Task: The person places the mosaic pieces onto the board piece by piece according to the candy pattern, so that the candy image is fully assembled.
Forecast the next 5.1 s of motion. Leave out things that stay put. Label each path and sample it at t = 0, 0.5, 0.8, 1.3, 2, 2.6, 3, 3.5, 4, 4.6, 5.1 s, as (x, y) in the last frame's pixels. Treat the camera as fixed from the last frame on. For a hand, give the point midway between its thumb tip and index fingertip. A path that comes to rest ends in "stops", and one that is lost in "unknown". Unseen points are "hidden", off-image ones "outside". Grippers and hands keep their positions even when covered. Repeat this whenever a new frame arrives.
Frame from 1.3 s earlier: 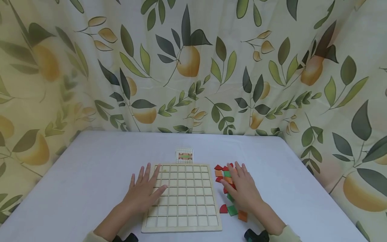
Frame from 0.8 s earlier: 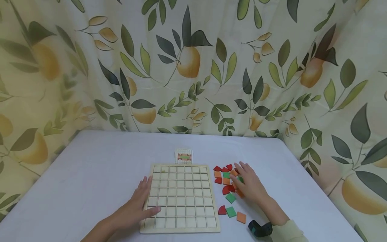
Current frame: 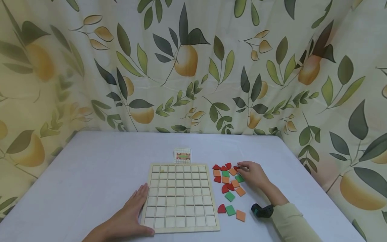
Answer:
red quarter-circle tile: (237, 168) (237, 168) (239, 169) (242, 169) (244, 174) (244, 174) (240, 172) (229, 174) (218, 178) (209, 182) (206, 183)
right hand: (243, 167) (243, 168) (246, 169) (247, 171) (251, 172) (251, 173) (248, 171) (236, 173) (225, 177) (216, 181) (214, 182)

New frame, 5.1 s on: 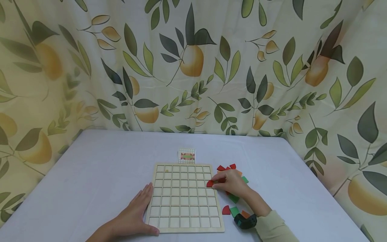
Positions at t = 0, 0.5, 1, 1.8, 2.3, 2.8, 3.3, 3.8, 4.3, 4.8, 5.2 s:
orange square tile: hidden hidden hidden hidden hidden (237, 173) (238, 174) (239, 174) (234, 175) (227, 179) (221, 183)
right hand: (218, 183) (217, 183) (217, 183) (225, 180) (237, 175) (242, 173) (244, 173) (245, 173) (240, 175) (233, 177) (227, 182)

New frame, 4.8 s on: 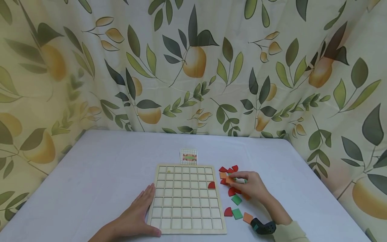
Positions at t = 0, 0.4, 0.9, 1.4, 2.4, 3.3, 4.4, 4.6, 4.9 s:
orange square tile: (229, 180) (223, 184) (216, 192) (214, 194) stops
right hand: (235, 179) (229, 184) (223, 191) (221, 192) (219, 192) (219, 192) (232, 208) (231, 211) (230, 208)

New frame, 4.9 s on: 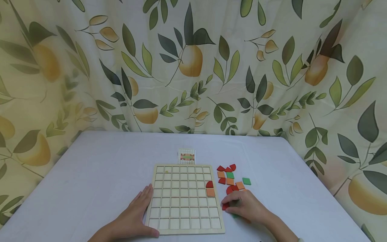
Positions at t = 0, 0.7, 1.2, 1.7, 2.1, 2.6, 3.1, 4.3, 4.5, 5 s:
red quarter-circle tile: (226, 206) (225, 203) (225, 201) (225, 201) (225, 198) (216, 203) (213, 202) stops
right hand: (229, 207) (228, 203) (229, 202) (229, 202) (230, 199) (222, 203) (219, 203) stops

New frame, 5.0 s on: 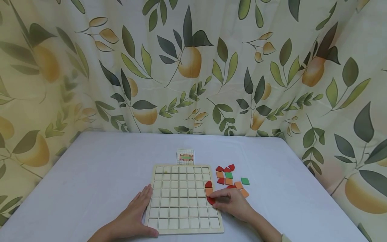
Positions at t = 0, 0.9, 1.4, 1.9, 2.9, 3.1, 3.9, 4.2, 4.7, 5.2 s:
red quarter-circle tile: (232, 167) (232, 167) (232, 167) (232, 167) (233, 165) (233, 165) (226, 165) (219, 169) (208, 179) (203, 182)
right hand: (217, 200) (230, 175) (239, 165) (240, 163) (239, 165) (239, 164) (232, 163) (224, 168) (214, 177) (208, 181)

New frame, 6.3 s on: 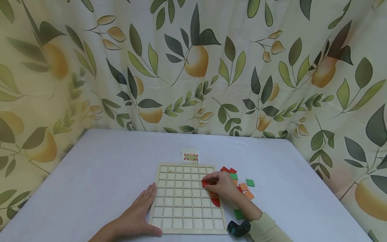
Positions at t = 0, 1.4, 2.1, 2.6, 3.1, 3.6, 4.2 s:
right hand: (209, 182) (208, 183) (221, 179) (234, 176) (246, 176) (253, 177) (257, 179)

